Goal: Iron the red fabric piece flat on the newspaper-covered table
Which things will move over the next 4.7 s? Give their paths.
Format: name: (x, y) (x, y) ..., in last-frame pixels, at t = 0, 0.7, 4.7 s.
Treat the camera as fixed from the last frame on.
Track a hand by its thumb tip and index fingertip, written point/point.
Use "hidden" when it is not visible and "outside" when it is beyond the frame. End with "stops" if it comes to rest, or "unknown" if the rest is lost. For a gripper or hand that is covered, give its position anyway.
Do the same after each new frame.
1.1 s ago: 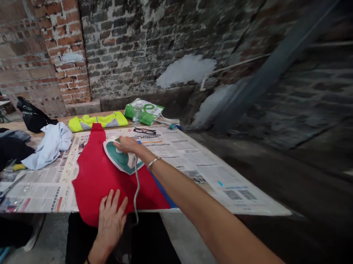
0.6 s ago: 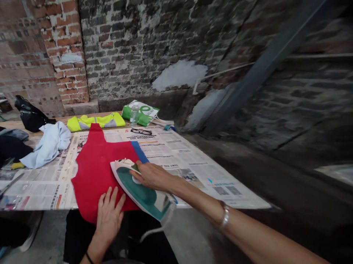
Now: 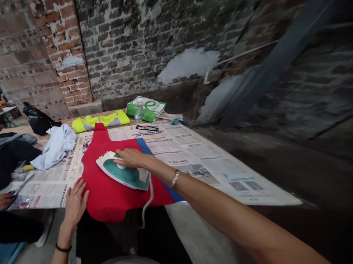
teal and white iron: (125, 172) (135, 187) hidden
left hand: (85, 190)/(86, 182) (82, 189)/(84, 180) (139, 204)/(139, 188)
right hand: (114, 160)/(116, 155) (134, 180)/(128, 175) unknown

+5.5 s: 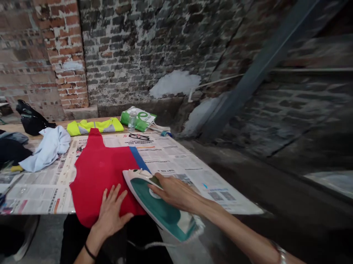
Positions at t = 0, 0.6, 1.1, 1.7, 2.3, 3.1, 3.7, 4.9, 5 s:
teal and white iron: (160, 205) (133, 197) (115, 192) (135, 193) (124, 180) (124, 180) (125, 173) (111, 163) (110, 164)
left hand: (126, 211)/(125, 191) (83, 197)/(83, 187) (84, 198)/(83, 187) (81, 195)/(82, 185) (81, 164)/(80, 160) (91, 135)/(91, 135) (93, 168)/(93, 165) (96, 196)/(81, 174) (96, 196)/(81, 173)

